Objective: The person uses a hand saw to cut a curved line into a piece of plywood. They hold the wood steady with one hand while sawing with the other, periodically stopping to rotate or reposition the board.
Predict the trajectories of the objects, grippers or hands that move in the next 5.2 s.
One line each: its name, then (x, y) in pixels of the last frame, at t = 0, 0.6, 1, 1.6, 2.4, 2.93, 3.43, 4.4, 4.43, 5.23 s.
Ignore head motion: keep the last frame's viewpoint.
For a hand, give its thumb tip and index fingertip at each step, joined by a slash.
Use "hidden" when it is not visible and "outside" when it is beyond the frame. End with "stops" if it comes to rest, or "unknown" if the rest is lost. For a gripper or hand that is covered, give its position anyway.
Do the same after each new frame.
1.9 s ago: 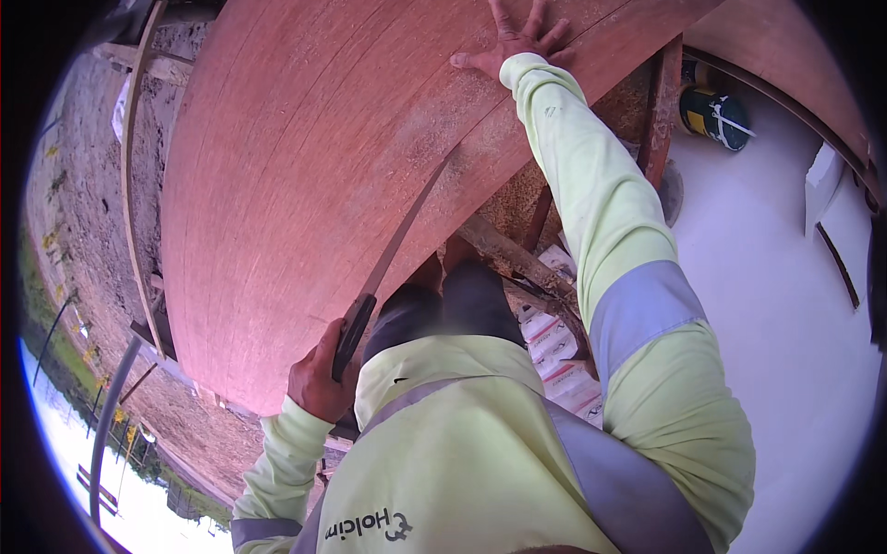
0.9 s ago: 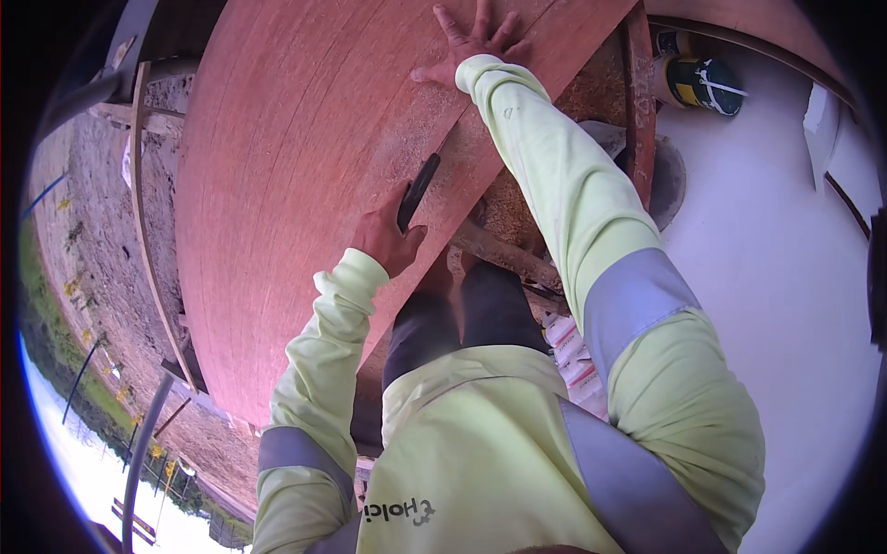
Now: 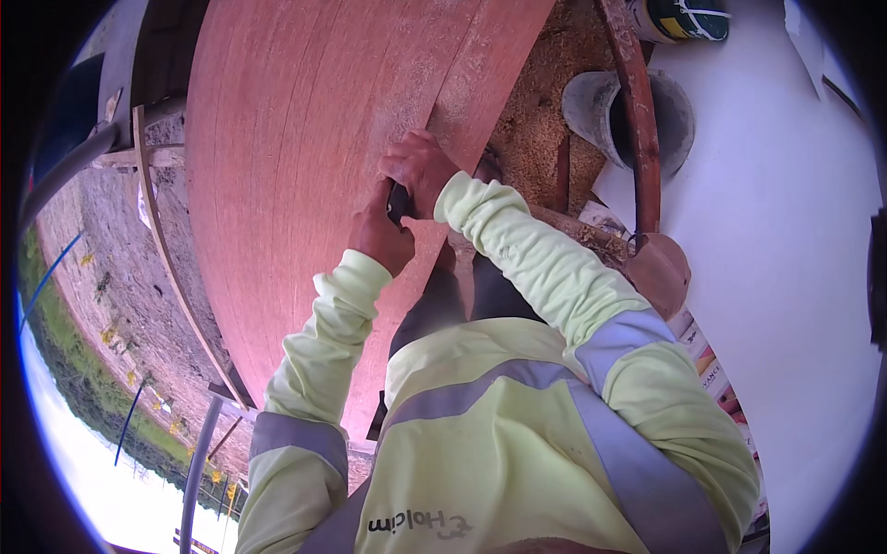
hand saw with black handle: (406, 180) (411, 162) (378, 283) (377, 277) (420, 153) (410, 165) (409, 178) (391, 269) (399, 239) (404, 203)
left hand: (404, 227)/(393, 186) (402, 219)/(396, 182) (377, 357)/(361, 315) (378, 346)/(363, 308) (405, 201)/(401, 168) (405, 201)/(400, 168) (400, 221)/(397, 189) (381, 317)/(375, 279) (386, 292)/(382, 254) (399, 245)/(390, 208)
right hand: (395, 203)/(389, 180) (397, 199)/(393, 173) (363, 320)/(359, 306) (366, 312)/(362, 297) (400, 188)/(398, 161) (399, 184)/(395, 162) (397, 203)/(398, 184) (379, 293)/(371, 276) (384, 269)/(377, 251) (395, 226)/(390, 203)

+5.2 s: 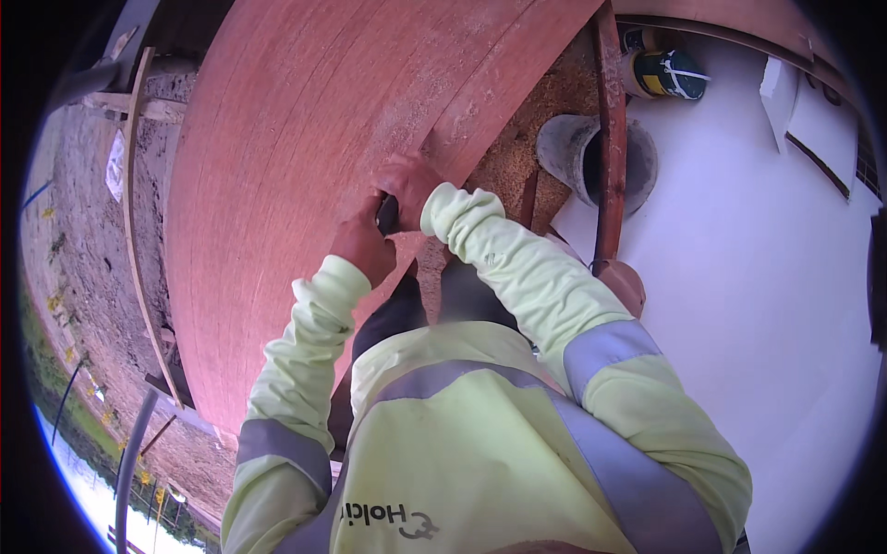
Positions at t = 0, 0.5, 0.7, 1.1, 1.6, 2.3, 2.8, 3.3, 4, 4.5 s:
hand saw with black handle: (396, 198) (405, 180) (365, 282) (387, 214) (405, 183) (369, 277) (373, 258) (387, 221) (365, 286) (370, 271)
left hand: (386, 238)/(382, 200) (389, 225)/(388, 192) (351, 358)/(340, 321) (377, 253)/(374, 224) (390, 218)/(390, 193) (348, 342)/(343, 309) (352, 314)/(353, 283) (371, 264)/(374, 231) (347, 352)/(342, 320) (348, 344)/(341, 308)
right hand: (383, 220)/(384, 196) (391, 211)/(392, 189) (345, 332)/(338, 312) (376, 238)/(374, 214) (393, 206)/(392, 182) (349, 317)/(343, 296) (355, 289)/(353, 269) (376, 249)/(369, 226) (346, 325)/(342, 311) (350, 317)/(343, 298)

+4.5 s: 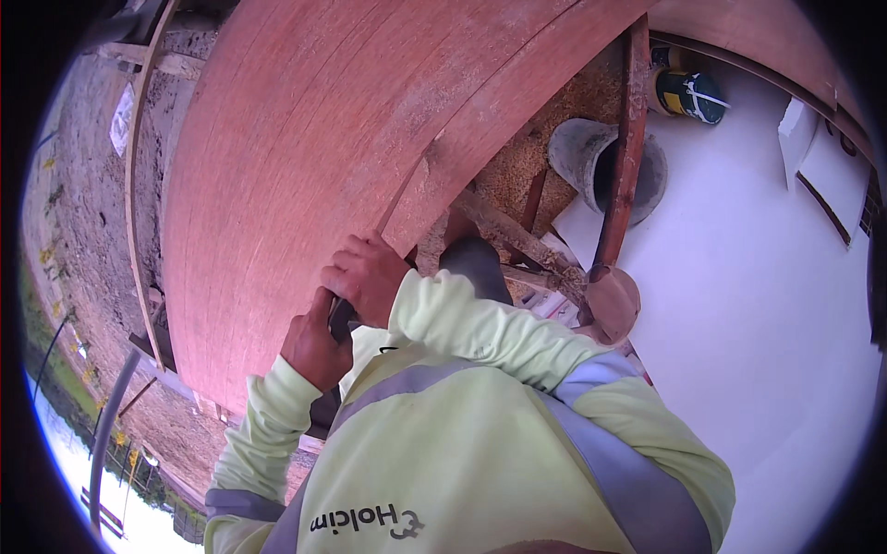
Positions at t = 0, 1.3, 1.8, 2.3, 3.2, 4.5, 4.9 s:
hand saw with black handle: (369, 255) (385, 209) (380, 233) (370, 255) (381, 225) (372, 246) (361, 262)
left hand: (341, 328)/(336, 290) (367, 251)/(370, 219) (353, 295)/(352, 262) (337, 327)/(336, 297) (362, 282)/(357, 249) (349, 310)/(348, 280) (337, 338)/(330, 309)
right hand: (344, 300)/(339, 281) (368, 234)/(368, 212) (356, 271)/(350, 257) (345, 297)/(335, 287) (364, 260)/(359, 240) (347, 286)/(343, 273) (341, 307)/(328, 296)

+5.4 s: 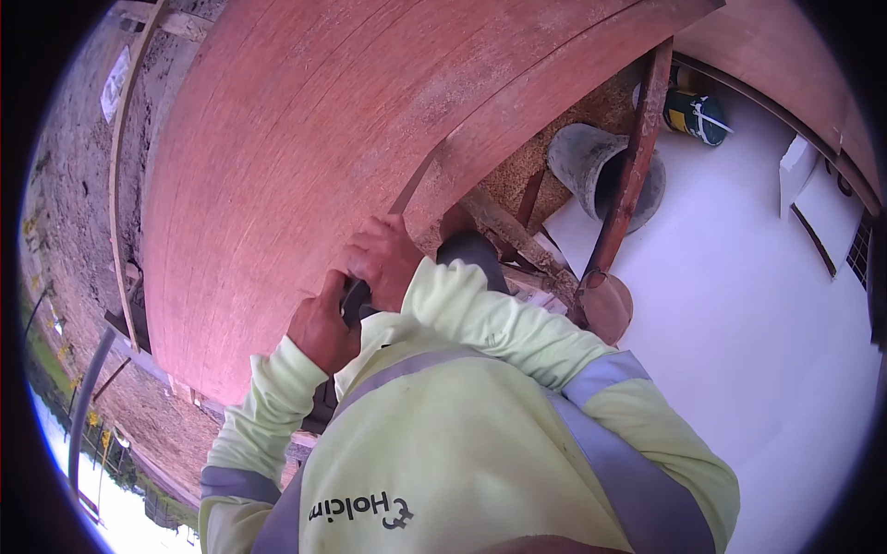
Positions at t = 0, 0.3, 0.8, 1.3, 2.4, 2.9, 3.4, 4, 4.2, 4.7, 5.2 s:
hand saw with black handle: (381, 242) (431, 161) (409, 180) (396, 202) (405, 188) (392, 219) (384, 236) (393, 205) (414, 184) (416, 175) (423, 168)
left hand: (354, 308)/(349, 283) (410, 193)/(414, 173) (393, 208)/(399, 181) (373, 243)/(377, 213) (385, 225)/(387, 197) (367, 277)/(365, 244) (353, 307)/(353, 272) (371, 250)/(373, 217) (394, 215)/(398, 187) (401, 203)/(401, 174) (399, 197)/(406, 170)
right hand: (355, 282)/(353, 267) (411, 180)/(415, 160) (393, 191)/(395, 177) (378, 223)/(377, 207) (389, 206)/(388, 189) (366, 253)/(365, 235) (353, 284)/(353, 266) (372, 233)/(374, 213) (394, 198)/(399, 180) (396, 209)/(400, 188) (402, 183)/(408, 165)

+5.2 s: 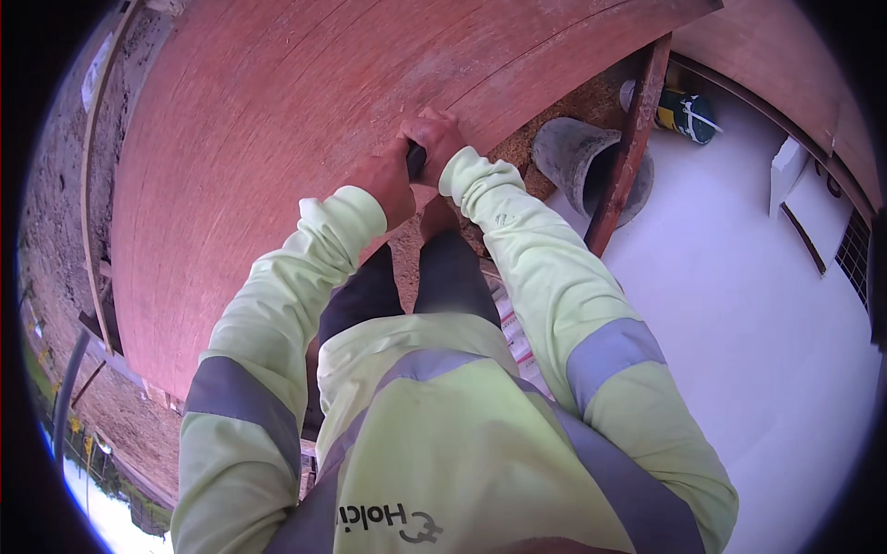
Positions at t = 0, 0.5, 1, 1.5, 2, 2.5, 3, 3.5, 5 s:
hand saw with black handle: (419, 152) (401, 173) (405, 160) (396, 174) (380, 196) (361, 228) (347, 248) (342, 262) (388, 154)
left hand: (391, 182)/(399, 154) (381, 208)/(382, 181) (384, 188)/(386, 165) (373, 209)/(376, 179) (353, 250)/(356, 214) (326, 298)/(329, 258) (312, 339)/(305, 295) (308, 339)/(304, 299) (313, 244)/(288, 209)
right hand: (395, 167)/(402, 148) (380, 190)/(384, 172) (384, 176)/(389, 153) (375, 188)/(382, 170) (352, 223)/(359, 205) (326, 268)/(326, 251) (308, 306)/(304, 292) (306, 307)/(302, 299) (486, 254)/(493, 232)

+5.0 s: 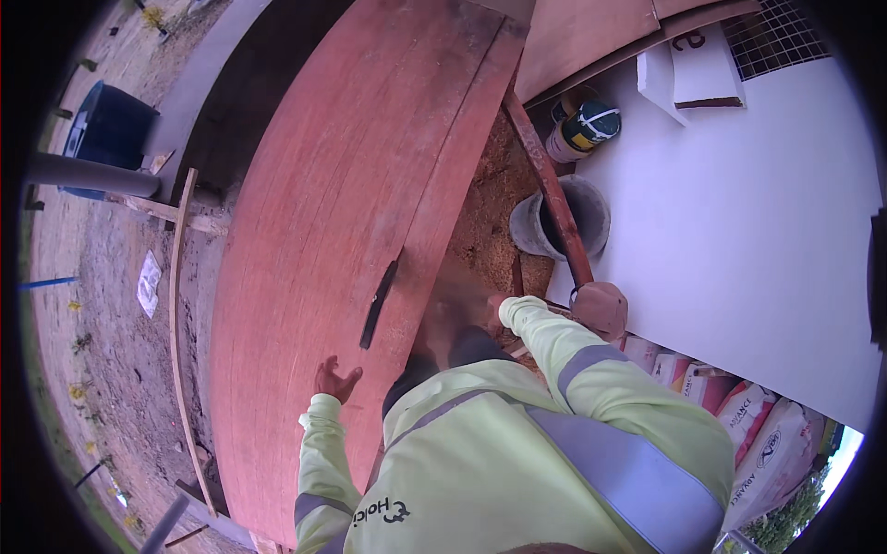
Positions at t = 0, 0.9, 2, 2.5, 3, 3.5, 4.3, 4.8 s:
large reddish plywood sheet: (330, 277) (330, 277) (330, 277) (330, 277) (330, 277) (330, 277) (318, 314) (362, 292)
left hand: (360, 373)/(334, 358) (372, 368)/(355, 360) (344, 419)/(335, 415) (370, 419)/(358, 413) (377, 451)/(366, 448) (380, 468)/(375, 470) (347, 480)/(363, 468) unknown
right hand: (493, 329)/(492, 313) (514, 302)/(519, 290) (476, 345)/(488, 346) (504, 333)/(507, 330) (512, 333)/(519, 330) (509, 331)/(516, 326) (453, 265)/(466, 253) (460, 210)/(469, 226)

